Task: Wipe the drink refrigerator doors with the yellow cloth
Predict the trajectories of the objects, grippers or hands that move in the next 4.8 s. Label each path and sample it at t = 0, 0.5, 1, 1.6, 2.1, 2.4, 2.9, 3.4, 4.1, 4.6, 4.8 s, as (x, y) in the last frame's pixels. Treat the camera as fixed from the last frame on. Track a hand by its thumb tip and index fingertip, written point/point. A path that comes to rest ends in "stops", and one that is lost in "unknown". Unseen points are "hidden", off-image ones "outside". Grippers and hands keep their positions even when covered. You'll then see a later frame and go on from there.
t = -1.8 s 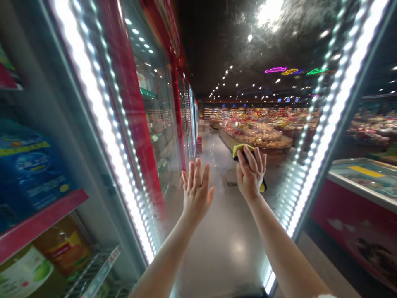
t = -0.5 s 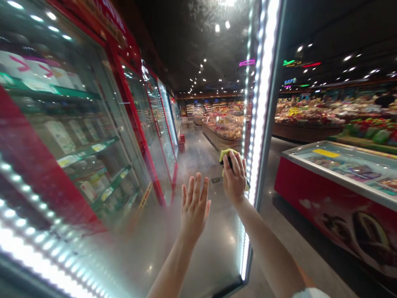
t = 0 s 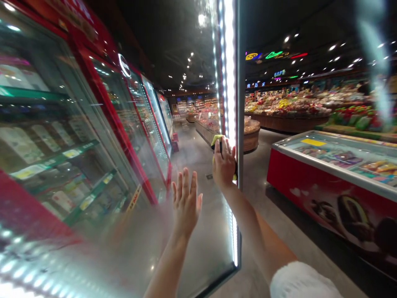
yellow and black cloth: (221, 149) (223, 144) (224, 177) (212, 171) (189, 180) (187, 183) (150, 198) (110, 214) (69, 250) (42, 257) (39, 264)
left hand: (198, 193)/(195, 174) (196, 193)/(192, 174) (193, 198)/(189, 180) (184, 208)/(180, 188) (158, 219)/(147, 200) (137, 231)/(122, 212) (105, 256)/(80, 240) (56, 291)/(14, 278) outside outside outside
right hand: (216, 158)/(214, 143) (218, 149)/(217, 137) (223, 180)/(220, 171) (210, 181)/(207, 169) (187, 188)/(181, 178) (183, 192)/(177, 180) (147, 210)/(137, 199) (108, 227)/(92, 215) (55, 262)/(14, 266) (14, 283)/outside (7, 295)/outside

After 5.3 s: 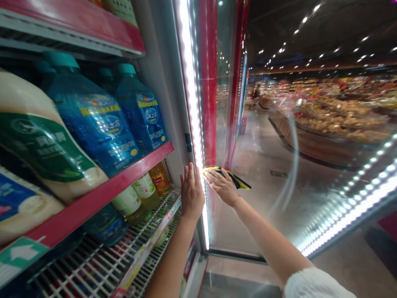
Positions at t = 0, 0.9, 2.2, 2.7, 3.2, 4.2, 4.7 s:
yellow and black cloth: (225, 177) (267, 186) (332, 194) (339, 202) (344, 200) (367, 196) (372, 195)
left hand: (197, 184)/(198, 166) (222, 190)/(229, 173) (271, 200)/(287, 185) (284, 198)/(303, 184) (284, 201)/(302, 188) (290, 200)/(305, 189) (294, 198)/(313, 192)
right hand: (212, 180)/(201, 175) (257, 189)/(252, 178) (326, 193)/(345, 183) (341, 197)/(365, 189) (344, 201)/(360, 192) (361, 201)/(374, 192) (355, 203)/(373, 195)

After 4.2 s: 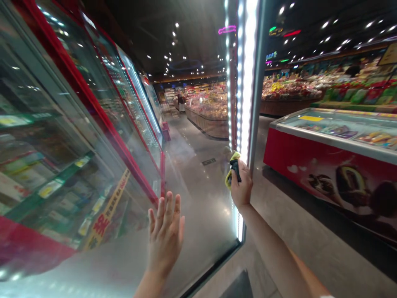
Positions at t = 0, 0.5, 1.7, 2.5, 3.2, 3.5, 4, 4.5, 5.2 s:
yellow and black cloth: (234, 168) (235, 166) (211, 155) (189, 186) (131, 226) (120, 217) (83, 237) (15, 266) (63, 282)
left hand: (181, 217)/(180, 199) (187, 209)/(188, 197) (162, 211)/(165, 196) (138, 234)/(129, 220) (108, 261)/(72, 264) (90, 274)/(40, 283) (64, 288)/outside outside outside
right hand: (233, 174)/(235, 161) (231, 178)/(235, 165) (207, 163)/(204, 151) (181, 192)/(169, 183) (122, 232)/(94, 234) (113, 225)/(83, 222) (68, 250)/(19, 256) outside outside

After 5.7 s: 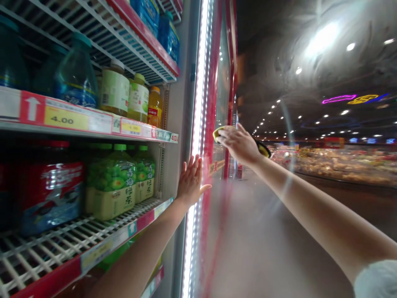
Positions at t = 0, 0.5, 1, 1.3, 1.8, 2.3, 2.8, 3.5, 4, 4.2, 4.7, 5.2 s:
yellow and black cloth: (238, 141) (249, 151) (277, 144) (299, 171) (330, 172) (355, 153) (365, 175) (382, 175) outside outside (354, 197) (355, 217)
left hand: (208, 182)/(202, 158) (224, 183)/(214, 156) (233, 184)/(227, 155) (248, 184)/(243, 155) (261, 184)/(264, 157) (270, 182)/(273, 156) (282, 183)/(291, 157) (298, 184)/(310, 160) (306, 186)/(320, 164) (305, 187)/(320, 164) (304, 188)/(318, 166) (304, 194)/(317, 171)
right hand: (223, 148)/(212, 145) (232, 160)/(222, 153) (261, 148)/(251, 136) (279, 171)/(266, 163) (308, 172)/(295, 160) (340, 155)/(333, 138) (348, 177)/(333, 165) (369, 183)/(364, 166) (392, 174)/(393, 155) (393, 188)/(386, 170) (346, 201)/(329, 189) (347, 221)/(332, 205)

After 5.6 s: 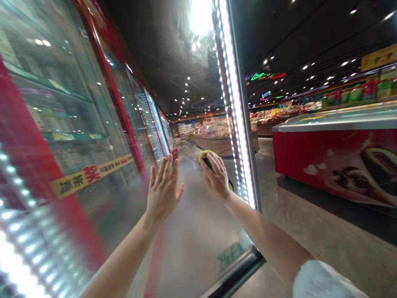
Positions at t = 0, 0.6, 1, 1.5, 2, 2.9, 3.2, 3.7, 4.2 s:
yellow and black cloth: (212, 166) (182, 187) (174, 178) (136, 177) (127, 189) (123, 188) (112, 224) (99, 233) (85, 220)
left hand: (181, 182)/(177, 160) (152, 200)/(142, 176) (121, 215)/(101, 191) (108, 227)/(85, 203) (106, 232)/(74, 212) (78, 255)/(36, 240) (75, 262)/(32, 246) (62, 275)/(20, 257) (47, 290)/outside
right hand: (210, 171)/(204, 160) (178, 193)/(164, 185) (167, 185)/(159, 170) (130, 187)/(113, 173) (118, 199)/(100, 187) (113, 197)/(89, 186) (98, 233)/(63, 234) (77, 244)/(39, 246) (56, 238)/(14, 242)

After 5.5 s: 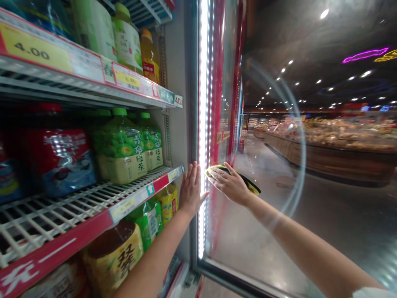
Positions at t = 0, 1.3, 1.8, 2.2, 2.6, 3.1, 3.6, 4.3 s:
yellow and black cloth: (231, 178) (264, 180) (285, 186) (289, 184) (305, 176) (329, 183) (341, 189) outside
left hand: (207, 188)/(200, 165) (235, 190)/(227, 166) (244, 189)/(240, 164) (259, 191)/(254, 163) (271, 191)/(264, 163) (281, 193)/(286, 164) (291, 195)/(311, 179) (321, 205)/(335, 184)
right hand: (214, 181)/(203, 176) (254, 186)/(244, 176) (274, 192)/(267, 179) (279, 191)/(272, 178) (294, 184)/(291, 168) (319, 192)/(317, 176) (331, 196)/(324, 181) (380, 208)/(376, 193)

